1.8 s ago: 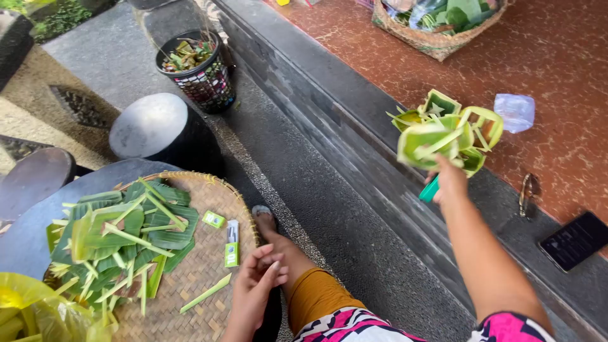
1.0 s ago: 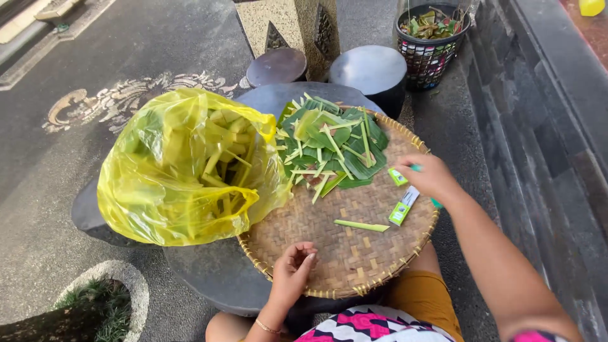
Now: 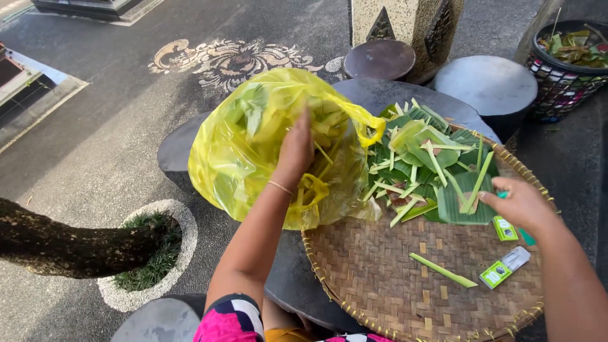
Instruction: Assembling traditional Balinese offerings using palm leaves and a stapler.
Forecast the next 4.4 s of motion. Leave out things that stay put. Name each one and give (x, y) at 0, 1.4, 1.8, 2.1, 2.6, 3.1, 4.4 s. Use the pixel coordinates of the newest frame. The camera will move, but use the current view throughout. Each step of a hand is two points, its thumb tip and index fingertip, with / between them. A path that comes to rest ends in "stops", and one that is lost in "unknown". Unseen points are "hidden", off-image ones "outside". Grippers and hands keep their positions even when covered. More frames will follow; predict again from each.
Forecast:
teal stapler: (516, 219) (520, 312) (470, 302) (448, 264) outside (431, 290) (407, 266)
dark banana leaf square with palm strips: (466, 198) (461, 278) (408, 278) (411, 264) (369, 265) (390, 292) (396, 291)
cream palm leaf square frame: hidden (332, 196) (378, 235) (401, 258) (365, 259) (386, 281) (397, 280)
left hand: (306, 132)/(302, 97) (312, 209)/(325, 188) (365, 245)/(377, 231) (388, 262)/(386, 240) (346, 266)/(343, 244) (363, 287)/(375, 264) (380, 273)/(387, 259)
right hand: (485, 199)/(494, 186) (492, 282)/(493, 256) (432, 275)/(439, 261) (424, 258)/(436, 246) outside/(387, 325) (416, 299)/(426, 257) (403, 273)/(407, 249)

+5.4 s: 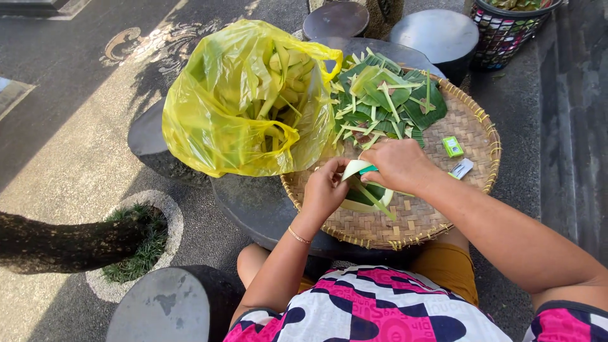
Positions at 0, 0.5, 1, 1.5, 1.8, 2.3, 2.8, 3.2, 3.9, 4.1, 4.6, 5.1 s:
teal stapler: (369, 170) (439, 188) outside outside (471, 110) (457, 103) (483, 139) (486, 189) (494, 201) (491, 193) (409, 168) (416, 158)
dark banana leaf square with palm strips: (366, 193) (420, 200) outside hidden hidden hidden hidden hidden hidden hidden hidden hidden
cream palm leaf square frame: (366, 187) (402, 200) outside hidden hidden hidden hidden hidden hidden hidden hidden hidden
dark banana leaf square with palm strips: (426, 103) (426, 103) (426, 103) (426, 103) (426, 103) (438, 114) (444, 136) (444, 178) (451, 189) (450, 181) (377, 169) (377, 167)
pale yellow palm leaf square frame: hidden hidden hidden hidden hidden hidden hidden (293, 65) (364, 183) (364, 169) (366, 159) (374, 169)
left hand: (349, 182)/(349, 166) (381, 198)/(382, 179) unknown
right hand: (366, 180)/(367, 159) (420, 196)/(427, 177) outside outside (462, 117)/(465, 118) (448, 114)/(461, 108) (461, 144)/(472, 132) (462, 189)/(467, 176) (471, 199)/(477, 189) (464, 192)/(472, 184) (392, 174)/(402, 164) (388, 166)/(406, 149)

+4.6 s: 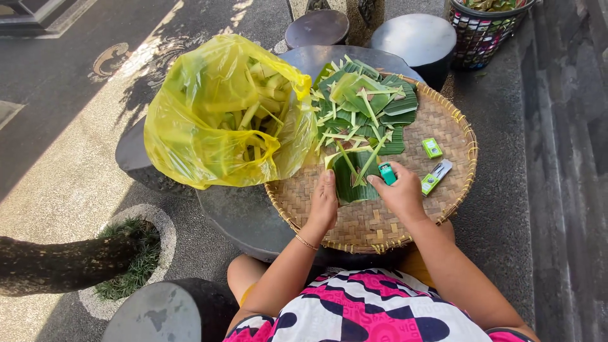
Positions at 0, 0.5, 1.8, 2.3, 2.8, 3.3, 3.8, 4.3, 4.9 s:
teal stapler: (388, 174) (392, 165) (361, 179) (359, 164) (352, 166) (363, 160) (466, 182) outside (504, 118)
dark banana leaf square with palm strips: (357, 176) (356, 174) (343, 193) (337, 178) (346, 188) (350, 182) (401, 191) outside hidden
pale yellow palm leaf square frame: (346, 166) (353, 176) (341, 190) (336, 174) (345, 182) (350, 179) (403, 189) outside hidden
left hand: (329, 171)/(335, 167) (338, 181)/(337, 169) (326, 187)/(331, 186) (329, 189)/(320, 171) (322, 177)/(325, 164) (321, 183)/(324, 174) (351, 208)/(349, 191) (326, 219)/(323, 207) (338, 207)/(339, 199)
right hand: (372, 180)/(380, 170) (366, 173)/(382, 156) (358, 187)/(355, 156) (355, 169)/(358, 153) (352, 178)/(349, 147) (357, 167)/(356, 149) (437, 192)/(441, 180) outside (480, 120)/(484, 122)

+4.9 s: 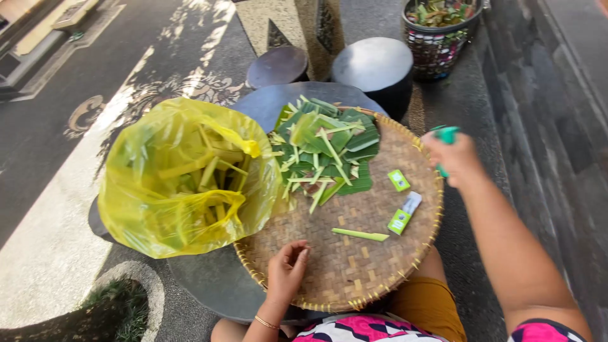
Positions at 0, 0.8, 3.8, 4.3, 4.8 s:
teal stapler: (444, 144) (345, 129) (332, 232) stops
light green banana leaf square with palm strips: (320, 133) (311, 133) (324, 211) (348, 223) (347, 227)
left hand: (305, 254)/(305, 245) (303, 251)/(303, 241) (297, 221)/(304, 204) (196, 157)/(187, 139) (128, 154)/(106, 127)
right hand: (428, 141)/(433, 142) (337, 138)/(341, 137) unknown

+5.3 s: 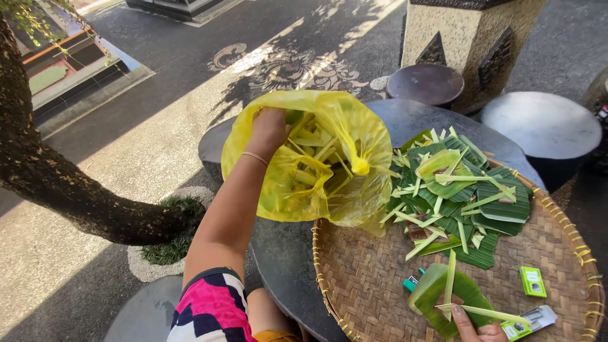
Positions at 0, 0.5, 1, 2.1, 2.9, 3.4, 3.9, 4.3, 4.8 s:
teal stapler: (414, 282) (414, 282) (414, 282) (409, 285) (399, 286) (398, 286) (416, 271) (395, 277) (435, 314)
light green banana leaf square with palm strips: (449, 301) (452, 297) (431, 286) (357, 268) (365, 288) (372, 305) (370, 289) (388, 315) outside
green palm leaf square frame: (293, 118) (323, 145) (363, 261) (354, 269) (363, 291) (371, 302) (369, 292) (386, 311) outside
yellow plastic bag of palm leaf frames: (307, 158) (282, 158) stops
left hand: (289, 126)/(282, 114) (319, 165)/(322, 151) (342, 245)/(351, 239) (339, 269)/(340, 252) (347, 284)/(352, 269) (359, 293)/(372, 277) (346, 279)/(346, 265) (372, 292)/(375, 275) (379, 310)/(386, 294)
right hand: (454, 313)/(456, 283) (459, 310)/(456, 296) (438, 297)/(439, 281) (396, 302)/(413, 269) (384, 292)/(403, 301) (381, 310)/(392, 274) (393, 301)/(405, 261) (385, 304)/(397, 278) outside/(444, 311)

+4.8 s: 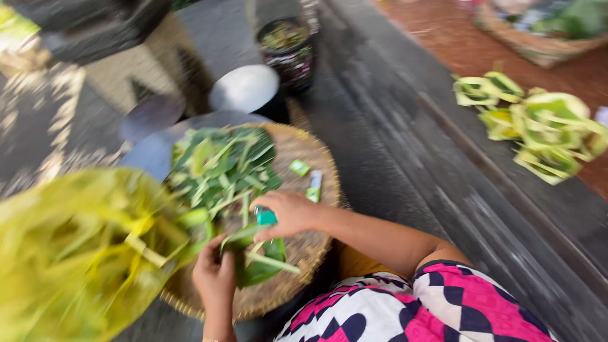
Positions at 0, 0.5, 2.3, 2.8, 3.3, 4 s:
teal stapler: (266, 218) (441, 195) (255, 127) (250, 123) (254, 211) (269, 201)
light green banana leaf square with palm strips: (255, 255) (403, 182) hidden hidden hidden hidden
green palm leaf square frame: (254, 255) (402, 182) hidden hidden hidden hidden
dark banana leaf square with palm strips: (255, 150) (255, 150) (236, 136) (232, 134) (214, 209) (226, 207)
left hand: (229, 251)/(225, 238) (288, 226)/(281, 210) (242, 260)/(240, 255) unknown
right hand: (259, 239)/(255, 209) (427, 182)/(425, 180) (247, 136)/(258, 129) (250, 130)/(255, 122) (239, 218)/(243, 218) (241, 205)/(240, 189)

